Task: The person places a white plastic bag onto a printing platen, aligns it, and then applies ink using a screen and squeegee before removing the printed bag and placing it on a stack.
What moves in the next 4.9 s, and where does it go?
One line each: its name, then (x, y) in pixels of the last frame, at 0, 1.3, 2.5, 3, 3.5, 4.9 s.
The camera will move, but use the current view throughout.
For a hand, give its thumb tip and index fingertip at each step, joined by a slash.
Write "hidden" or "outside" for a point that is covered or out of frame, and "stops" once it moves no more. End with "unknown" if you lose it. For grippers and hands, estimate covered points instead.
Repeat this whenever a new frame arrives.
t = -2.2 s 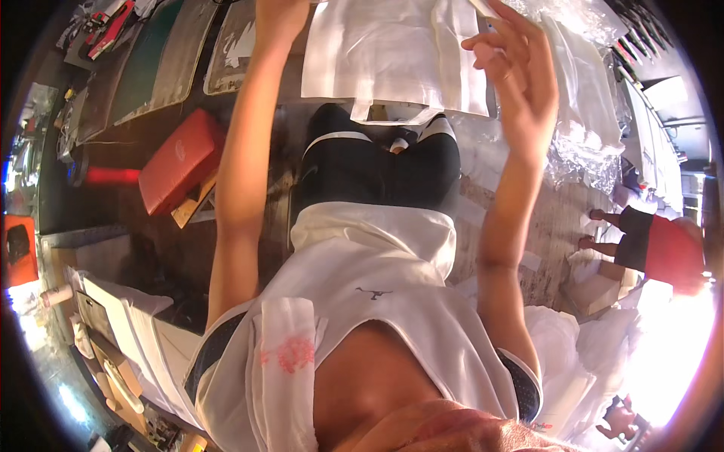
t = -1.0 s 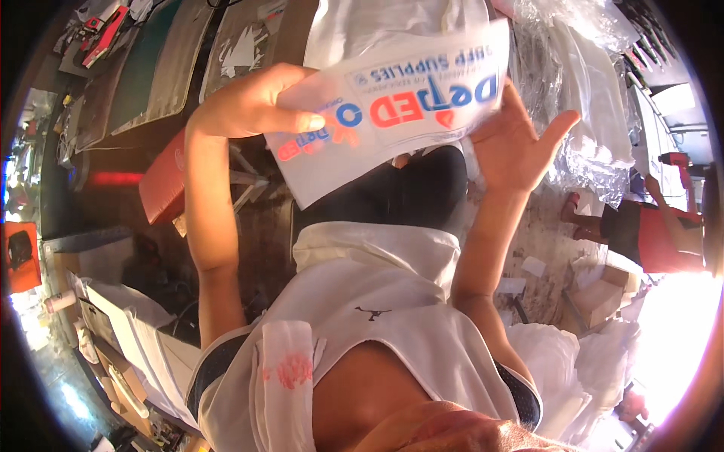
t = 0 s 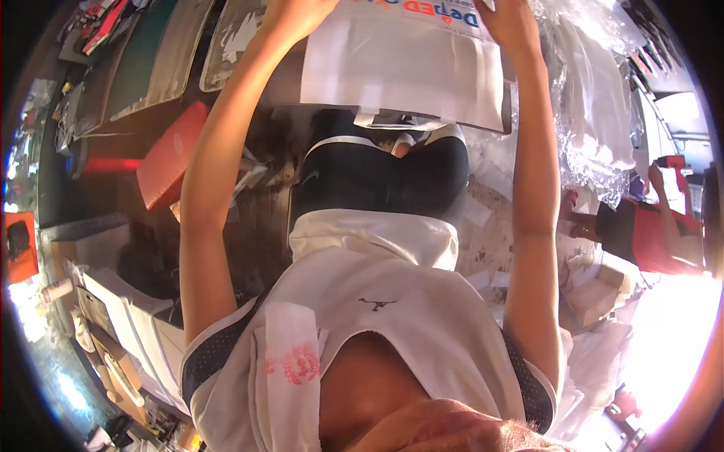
red heat press head with wrapped handle: hidden hidden hidden hidden (398, 38) (417, 19)
left hand: outside (427, 61)/(433, 29) (436, 60)/(440, 20) (447, 97)/(458, 40) (221, 91)/(245, 7) (378, 65)/(380, 52)
right hand: outside (473, 22)/(468, 2) unknown

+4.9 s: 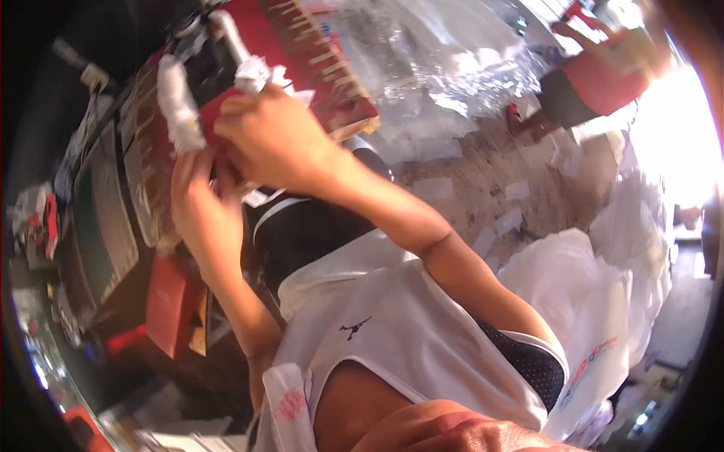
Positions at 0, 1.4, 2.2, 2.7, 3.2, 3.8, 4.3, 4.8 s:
red heat press head with wrapped handle: (249, 90) (245, 99) (244, 99) (245, 101) (244, 101) (249, 116) (255, 120) (248, 130)
left hand: (222, 161)/(219, 150) (352, 161)/(341, 164) (356, 165)/(344, 168) (356, 167)/(345, 170) (373, 160)/(362, 162) (363, 170)/(351, 173) (346, 154)/(337, 162) (357, 169)/(345, 178)
right hand: (235, 149)/(235, 136) (209, 118)/(220, 114) (210, 119)/(220, 114) (210, 119)/(219, 114) (226, 114)/(226, 100) (212, 119)/(222, 110) (208, 120)/(221, 112) (206, 126)/(217, 120)

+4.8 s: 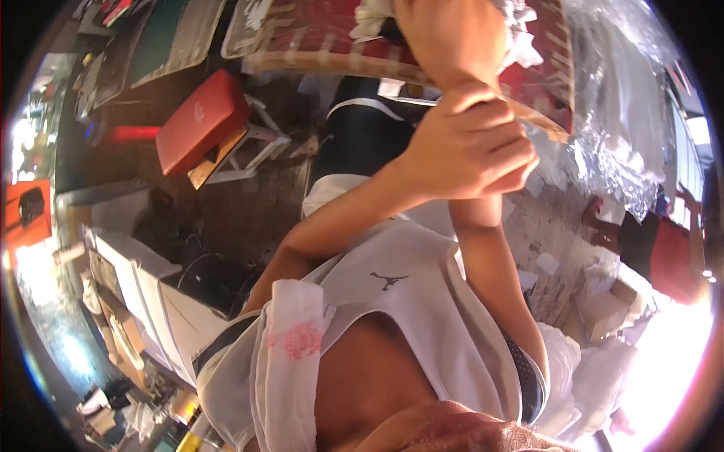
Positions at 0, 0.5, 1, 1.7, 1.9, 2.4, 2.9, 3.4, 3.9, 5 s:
red heat press head with wrapped handle: (413, 23) (415, 24) (419, 4) outside outside outside (429, 1) (425, 16) (431, 13) (435, 11)
left hand: (520, 153)/(509, 152) (524, 158)/(516, 154) (525, 158)/(516, 155) (521, 157)/(510, 157) (520, 157)/(511, 156) (517, 158)/(510, 154) (510, 162)/(517, 159) (455, 48)/(455, 9) (444, 50)/(436, 10) (419, 60)/(444, 11)
right hand: outside outside outside outside outside outside outside (489, 41)/(495, 20) (490, 51)/(488, 19) (434, 186)/(428, 171)

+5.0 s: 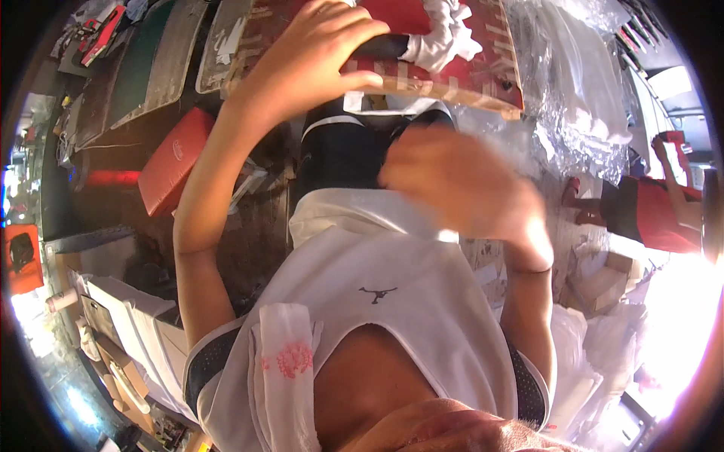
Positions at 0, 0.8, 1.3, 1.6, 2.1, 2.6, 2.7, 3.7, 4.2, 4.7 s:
red heat press head with wrapped handle: (385, 28) (384, 26) (376, 18) (377, 11) (395, 67) (404, 50) (440, 54) outside stops
left hand: (374, 72)/(389, 26) (386, 67)/(388, 22) (379, 79)/(386, 31) (368, 81)/(373, 35) (380, 80)/(371, 43) (410, 109)/(427, 37) (408, 127)/(427, 73) (317, 10)/(320, 1) outside outside
right hand: (405, 182)/(397, 170) (399, 139)/(399, 123) (434, 61)/(421, 30) (428, 55)/(409, 21) (431, 42)/(407, 6) (564, 81)/(559, 44) (586, 119)/(585, 85) (375, 5)/outside outside outside

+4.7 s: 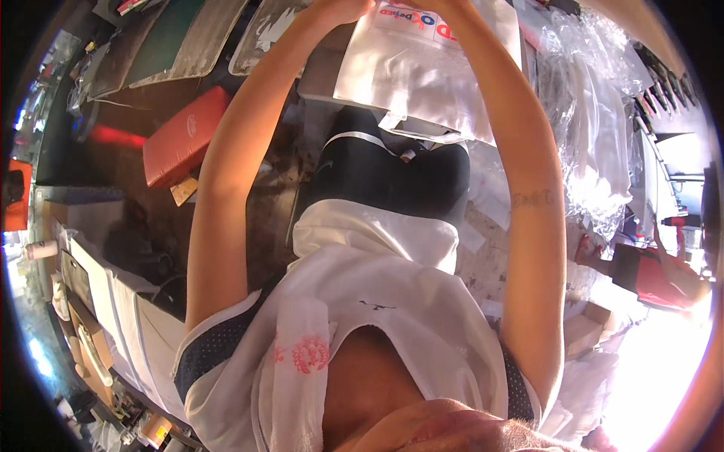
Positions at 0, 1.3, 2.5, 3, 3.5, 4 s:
white tote bag with DepED print: (419, 59) (419, 59) (419, 59) (419, 59) (421, 60) (393, 65)
translucent logo transfer sheet: (414, 20) (410, 20) (510, 181) (514, 187) (510, 167) (516, 174)
left hand: outside (365, 1)/outside (419, 17)/(435, 21) (433, 30)/(439, 30) (490, 146)/(509, 127) (419, 163)/(440, 158)
right hand: outside (441, 21)/(444, 18) (531, 231)/(530, 230) (524, 215)/(524, 213) (511, 191)/(511, 189) (505, 205)/(508, 203)

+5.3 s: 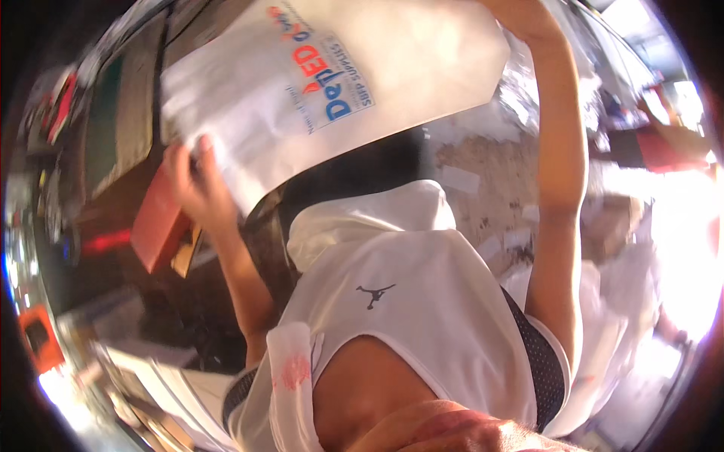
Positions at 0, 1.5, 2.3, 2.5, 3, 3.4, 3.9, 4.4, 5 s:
white tote bag with DepED print: (334, 85) (550, 396) (595, 363) stops
left hand: (204, 137)/(201, 141) (547, 373)/(578, 356) (495, 227)/(496, 218) (490, 229)/(488, 222) (472, 226)/(472, 223) (438, 206)/(436, 204) (431, 207)/(432, 206) (423, 205)/(425, 205) (416, 191)/(419, 191)
right hand: outside outside (658, 364)/(659, 356) (674, 357)/(670, 351) (512, 182)/(521, 173) (551, 60)/(552, 54) (544, 61)/(546, 60) (544, 62)/(545, 61) (600, 49)/(598, 45)

